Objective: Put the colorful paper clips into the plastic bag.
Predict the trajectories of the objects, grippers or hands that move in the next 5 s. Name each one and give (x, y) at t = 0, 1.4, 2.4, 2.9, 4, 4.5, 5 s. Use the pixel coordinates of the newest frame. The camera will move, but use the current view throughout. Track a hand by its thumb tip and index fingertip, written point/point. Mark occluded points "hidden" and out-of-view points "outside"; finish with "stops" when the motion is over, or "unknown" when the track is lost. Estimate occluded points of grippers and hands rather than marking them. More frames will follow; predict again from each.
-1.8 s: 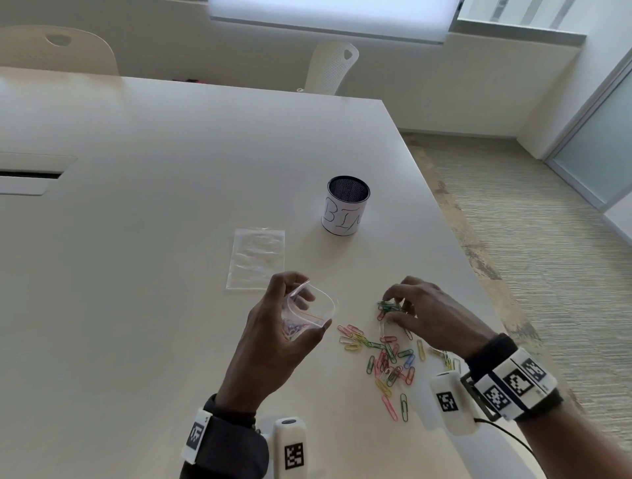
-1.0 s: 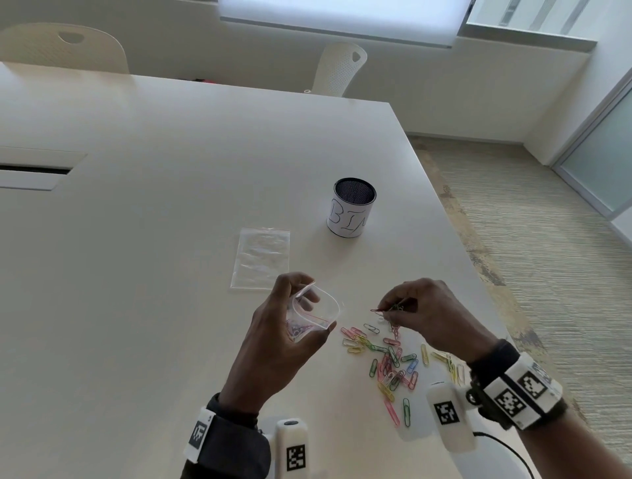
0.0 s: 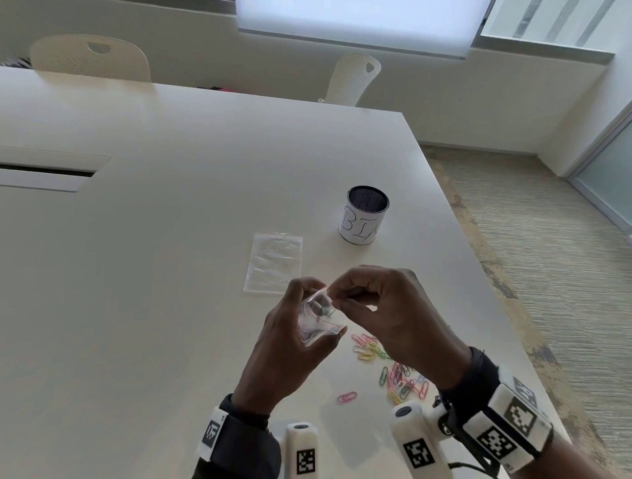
colorful paper clips: (330, 306) (393, 361) (395, 363) (397, 349) (397, 376) (393, 362) (395, 363)
right hand: (338, 304)/(333, 302) (365, 357)/(365, 352) (379, 363)/(378, 361) (385, 344)/(380, 339) (353, 362)/(348, 334) (372, 379)/(361, 337) (377, 368)/(372, 358)

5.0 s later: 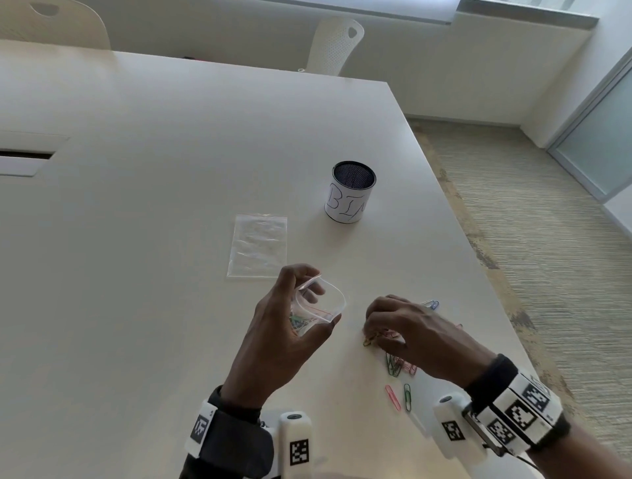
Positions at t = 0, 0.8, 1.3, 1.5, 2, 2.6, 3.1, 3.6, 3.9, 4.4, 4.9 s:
colorful paper clips: (385, 342) (388, 345) (387, 334) (388, 310) (313, 295) (410, 344) (417, 344) (398, 339) (393, 337) (387, 335) (390, 304)
right hand: (368, 348)/(362, 338) (377, 349)/(374, 351) (380, 338)/(379, 345) (375, 316)/(375, 317) (327, 297)/(321, 294) (443, 310)/(436, 294) (446, 364)/(450, 317) (411, 343)/(414, 306) (384, 355)/(389, 310) (388, 337)/(387, 328) (390, 311)/(391, 304)

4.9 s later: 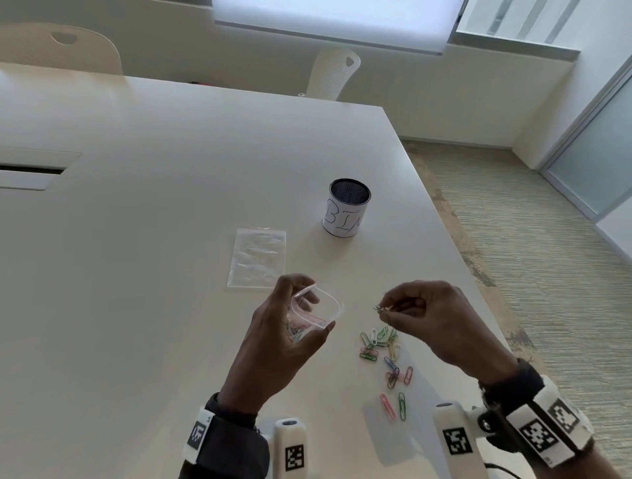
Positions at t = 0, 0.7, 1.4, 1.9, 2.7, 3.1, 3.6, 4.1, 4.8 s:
colorful paper clips: (383, 312) (383, 353) (382, 349) (375, 346) (323, 295) (387, 363) (388, 349) (382, 360) (359, 309)
right hand: (383, 319)/(384, 312) (361, 278)/(357, 273) (388, 327)/(387, 324) (375, 346)/(367, 349) (323, 301)/(319, 297) (357, 290)/(351, 285) (372, 352)/(374, 353) (383, 364)/(373, 366) (362, 310)/(361, 307)

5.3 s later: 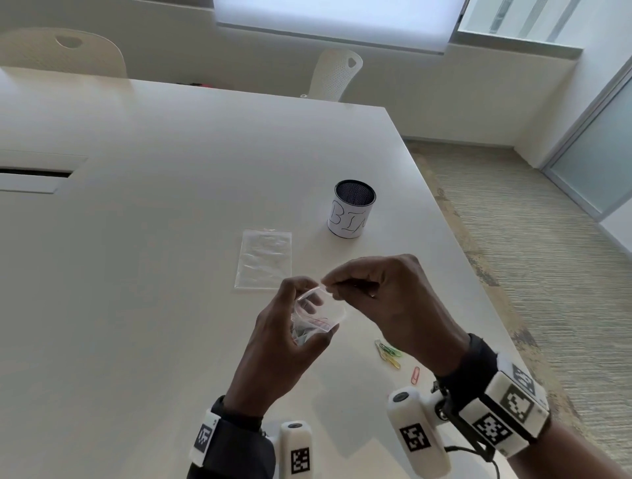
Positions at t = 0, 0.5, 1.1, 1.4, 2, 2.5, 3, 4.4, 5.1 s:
colorful paper clips: (392, 358) (392, 358) (385, 345) (376, 341) (379, 341) (350, 303) (376, 345) (362, 306) (380, 343)
right hand: (338, 287)/(331, 283) (407, 417)/(418, 349) (376, 354)/(388, 327) (371, 344)/(374, 347) (387, 335)/(389, 335) (351, 296)/(354, 288) (370, 326)/(369, 316) (363, 309)/(362, 308) (379, 357)/(377, 310)

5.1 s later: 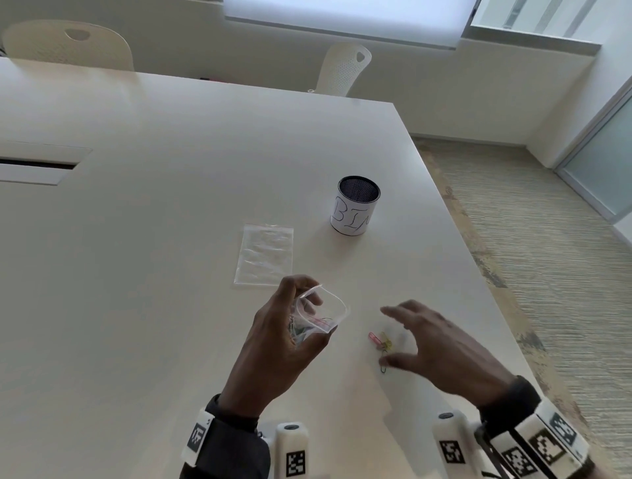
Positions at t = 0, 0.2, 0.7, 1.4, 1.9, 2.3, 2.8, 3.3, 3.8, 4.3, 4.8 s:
colorful paper clips: (380, 344) (385, 349) (367, 342) (341, 288) (361, 342) (356, 337) (365, 292) (317, 327) (313, 329) (313, 329) (303, 329)
right hand: (379, 358)/(378, 310) (377, 364)/(369, 351) (376, 342)/(372, 339) (345, 298)/(347, 293) (362, 339)/(362, 334) (355, 335)/(356, 331) (371, 298)/(370, 301) (371, 338)/(370, 331) (378, 345)/(374, 342) (355, 304)/(355, 306) (314, 332)/(340, 339)

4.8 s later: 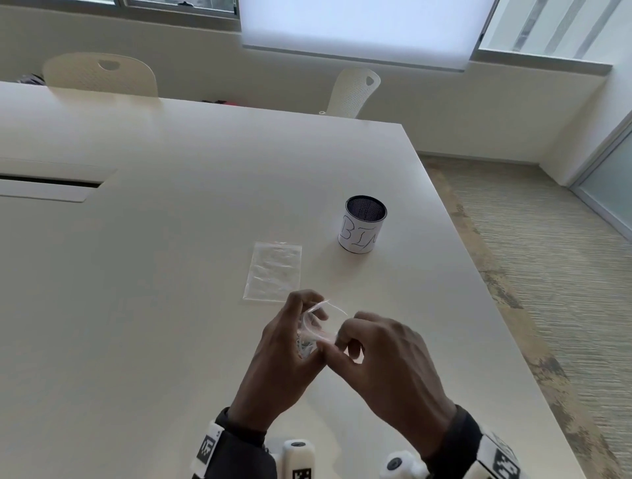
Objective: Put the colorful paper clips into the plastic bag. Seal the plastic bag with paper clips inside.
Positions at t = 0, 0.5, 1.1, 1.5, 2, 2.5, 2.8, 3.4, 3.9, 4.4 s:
clear plastic zip bag: (321, 328) (317, 329) (343, 339) (376, 361) (371, 382) (374, 382) (377, 385) (379, 382) (379, 382) (379, 377)
colorful paper clips: (308, 346) (309, 345) (339, 352) (382, 375) (375, 403) (376, 402) (379, 402) (383, 401) (383, 400) (383, 392)
left hand: (332, 343)/(324, 307) (333, 345)/(332, 298) (332, 334)/(323, 335) (348, 352)/(337, 352) (370, 369)/(361, 341) (387, 353)/(386, 351) (384, 354)/(386, 356) (373, 355)/(376, 358) (366, 356)/(370, 357) (353, 357)/(359, 357)
right hand: (318, 349)/(345, 357) (325, 330)/(331, 333) (370, 344)/(383, 337) (402, 356)/(406, 356) (398, 352)/(399, 354) (403, 356)/(410, 343) (403, 357)/(413, 344) (391, 357)/(396, 344) (381, 354)/(388, 357) (379, 351)/(389, 356)

